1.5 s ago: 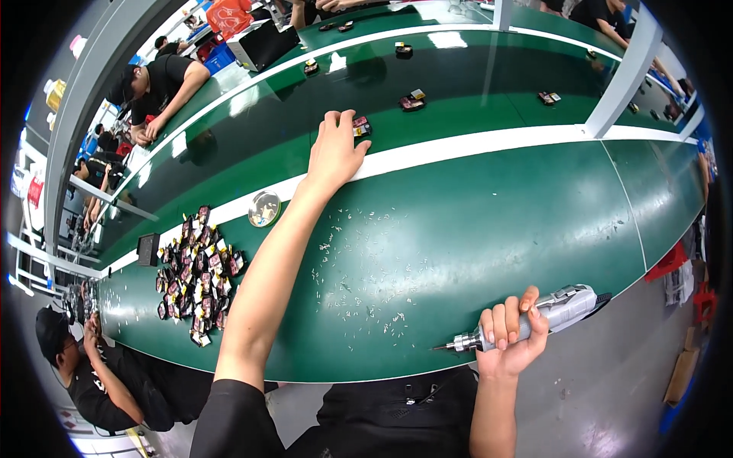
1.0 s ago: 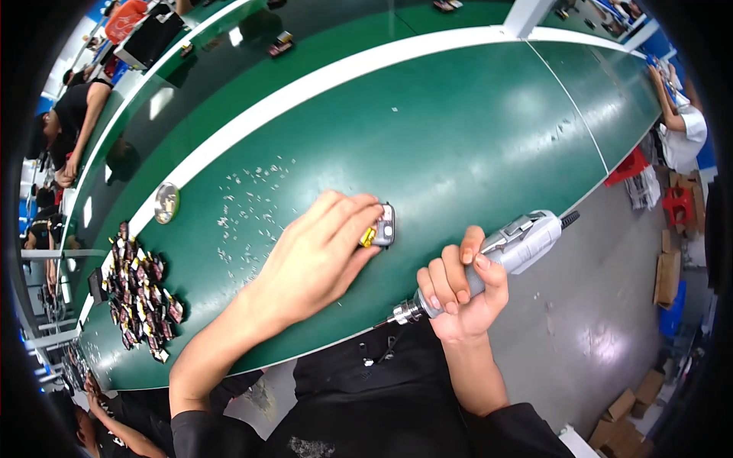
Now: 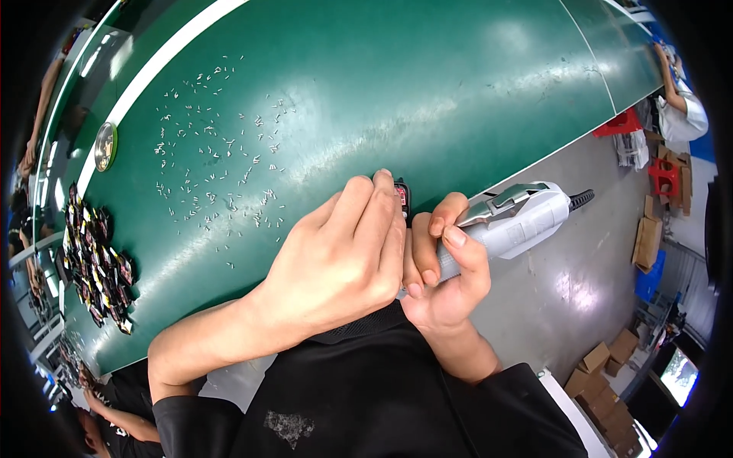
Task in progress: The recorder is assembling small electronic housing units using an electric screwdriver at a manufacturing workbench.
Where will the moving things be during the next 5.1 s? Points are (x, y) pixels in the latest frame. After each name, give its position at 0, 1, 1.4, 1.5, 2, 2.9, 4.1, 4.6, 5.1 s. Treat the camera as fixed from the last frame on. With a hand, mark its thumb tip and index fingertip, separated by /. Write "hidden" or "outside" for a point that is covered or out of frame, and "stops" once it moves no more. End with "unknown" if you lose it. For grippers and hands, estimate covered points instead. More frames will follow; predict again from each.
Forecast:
silver electric screwdriver: (479, 239) (535, 164) (553, 165) (548, 162) (484, 169) (475, 169) (472, 277) (455, 299) (492, 221)
tiny silver screw: hidden hidden hidden hidden hidden hidden (307, 309) (317, 297) (319, 268)
left hand: (372, 228)/(382, 195) (361, 238)/(384, 202) (365, 229)/(381, 196) (367, 241)/(380, 203) (95, 279)/(78, 260) (162, 193)/(157, 181) (279, 293)/(297, 293) (307, 294)/(313, 294) (211, 254)/(223, 235)
right hand: (460, 228)/(444, 229) (573, 127)/(542, 138) (531, 129)/(508, 149) (519, 152)/(499, 151) (496, 144)/(485, 140) (487, 137)/(471, 140) (585, 238)/(553, 220) (558, 285)/(524, 257) (549, 169)/(527, 162)

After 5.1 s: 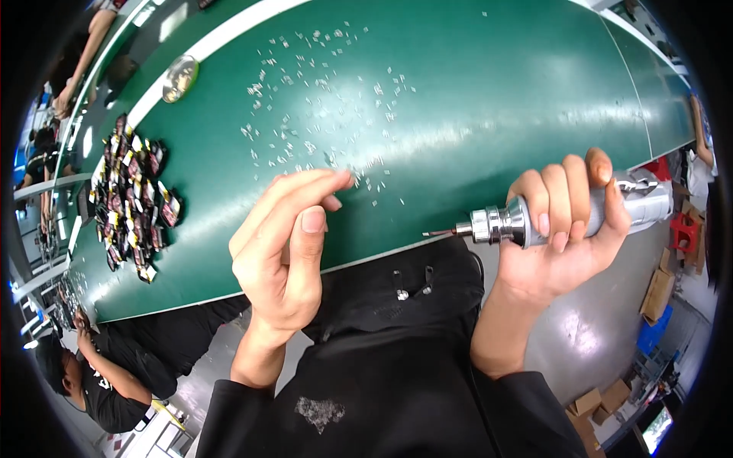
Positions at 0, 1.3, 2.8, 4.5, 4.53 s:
silver electric screwdriver: (573, 213) (562, 221) (613, 212) (566, 175) (559, 177)
small black electronic housing: hidden (492, 155) (499, 192) hidden hidden
tiny silver screw: (426, 234) (445, 256) (513, 211) hidden hidden
left hand: (325, 197)/(337, 184) (436, 184)/(473, 159) (441, 216)/(470, 189) (125, 213)/(115, 181) (123, 213)/(113, 182)
right hand: (611, 182)/(601, 174) (569, 199)/(562, 197) (652, 204)/(635, 188) (584, 163)/(574, 164) (577, 158)/(567, 161)

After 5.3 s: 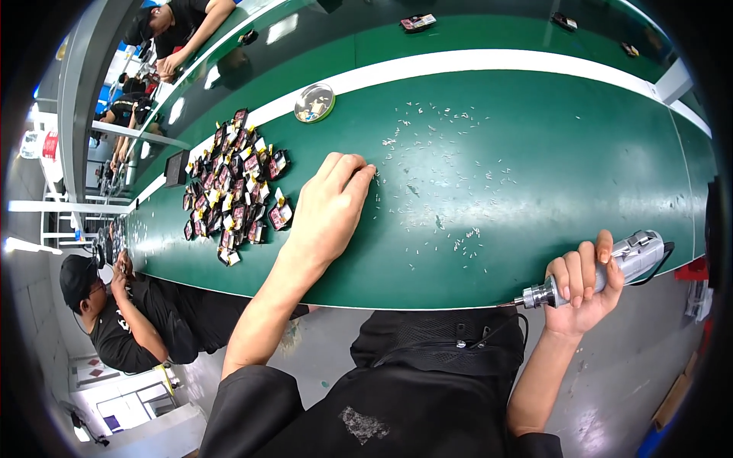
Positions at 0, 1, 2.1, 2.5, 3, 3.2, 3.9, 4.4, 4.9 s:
silver electric screwdriver: (600, 270) hidden (612, 308) (598, 272) (601, 265) (602, 271) (597, 319) (582, 316) (580, 311)
small black electronic housing: (418, 22) (418, 22) (418, 22) (418, 22) (353, 31) (360, 35) (574, 272) (583, 252) (586, 267)
tiny silver screw: hidden (490, 308) (509, 300) (498, 284) (500, 285) (504, 289) (504, 345) (490, 345) (524, 327)
left hand: (362, 184)/(370, 170) (481, 299)/(486, 309) (502, 293)/(503, 296) (416, 128)/(407, 137) (354, 44)/(339, 32) (360, 47)/(363, 31) (521, 270)/(556, 251) (527, 249)/(551, 235) (527, 280)/(551, 263)

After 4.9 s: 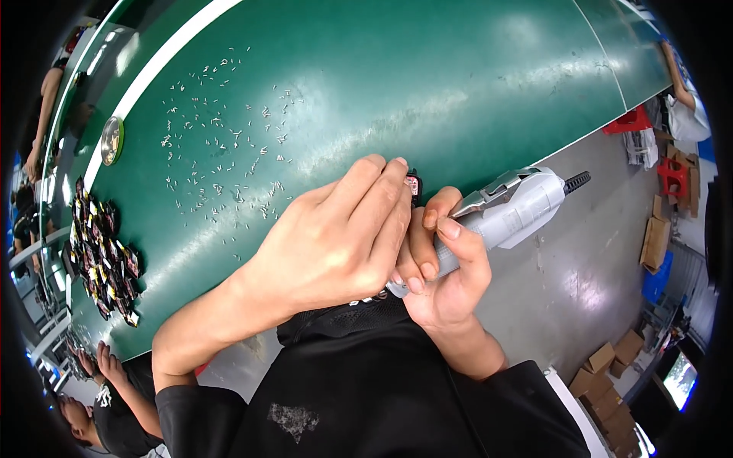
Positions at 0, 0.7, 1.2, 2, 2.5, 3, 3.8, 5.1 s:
silver electric screwdriver: (472, 231) (582, 208) (556, 155) (534, 163) (563, 159) (509, 151) (474, 164) (473, 195)
small black electronic housing: (411, 189) (404, 202) (401, 197) (394, 200) (375, 207) (80, 267) hidden hidden
tiny silver screw: (374, 294) (425, 231) (413, 183) hidden hidden hidden hidden hidden
left hand: (380, 214)/(399, 181) (369, 226)/(397, 184) (370, 228)/(391, 186) (368, 229)/(395, 189) (366, 221)/(382, 189) (105, 264)/(85, 245) (162, 153)/(160, 140) (269, 263)/(263, 253)
right hand: (452, 220)/(437, 222) (637, 185)/(610, 172) (597, 117)/(565, 105) (578, 121)/(541, 138) (519, 192)/(505, 179) (525, 122)/(515, 127) (496, 133)/(483, 141) (514, 148)/(493, 153)

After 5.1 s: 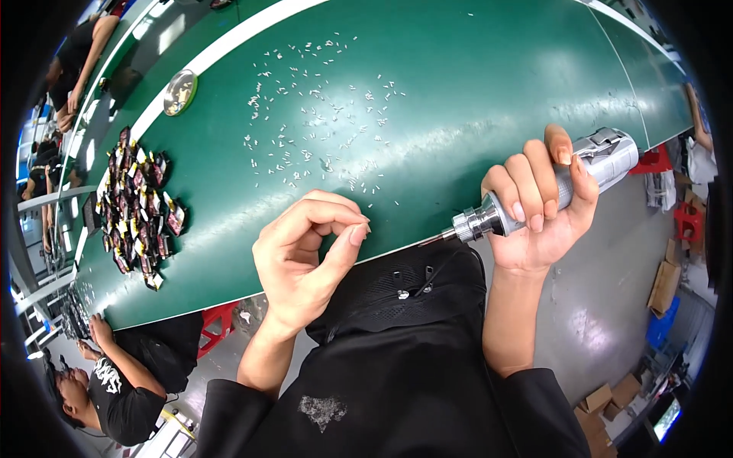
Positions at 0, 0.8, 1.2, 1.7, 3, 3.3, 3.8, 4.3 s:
silver electric screwdriver: (550, 189) (557, 231) (561, 238) (565, 234) (551, 177) (565, 213) (554, 229) (553, 222)
small black electronic housing: hidden hidden hidden hidden (249, 9) (497, 169) (518, 183) (516, 180)
tiny silver screw: (369, 222) (412, 256) (417, 252) (432, 251) (432, 231) (451, 268) (448, 280) hidden
left hand: (359, 229)/(357, 218) (399, 242)/(411, 259) (408, 244)/(410, 254) (421, 241)/(418, 249) (255, 27)/(259, 4) (445, 192)/(488, 156) (461, 194)/(489, 169) (461, 211)/(488, 178)
right hand: (579, 158)/(566, 160) (624, 208)/(609, 196) (626, 225)/(612, 208) (619, 212)/(604, 198) (559, 162)/(550, 165) (574, 198)/(563, 202) (546, 216)/(538, 219) (543, 216)/(535, 214)

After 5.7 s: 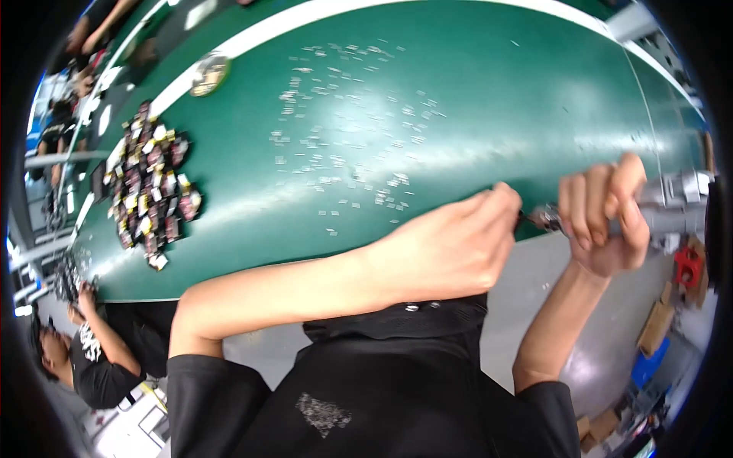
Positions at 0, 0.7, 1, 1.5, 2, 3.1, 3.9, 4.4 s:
silver electric screwdriver: (624, 215) (569, 209) (575, 211) (576, 210) (579, 219) hidden (562, 224) (565, 226)
small black electronic housing: (216, 7) (216, 7) (216, 7) (216, 7) (216, 7) (216, 7) (202, 39) (455, 132)
tiny silver screw: hidden hidden hidden hidden (390, 209) (448, 264) (440, 239) (445, 250)
left hand: (478, 247)/(499, 215) (179, 174)/(169, 147) (285, 95)/(286, 75) (293, 59)/(287, 55) (374, 210)/(376, 204) (434, 253)/(435, 258) (207, 37)/(188, 37) (416, 140)/(461, 103)
right hand: (634, 213)/(622, 206) (584, 190)/(574, 192) (589, 193)/(579, 195) (589, 197)/(579, 199) (603, 196)/(595, 196) unknown

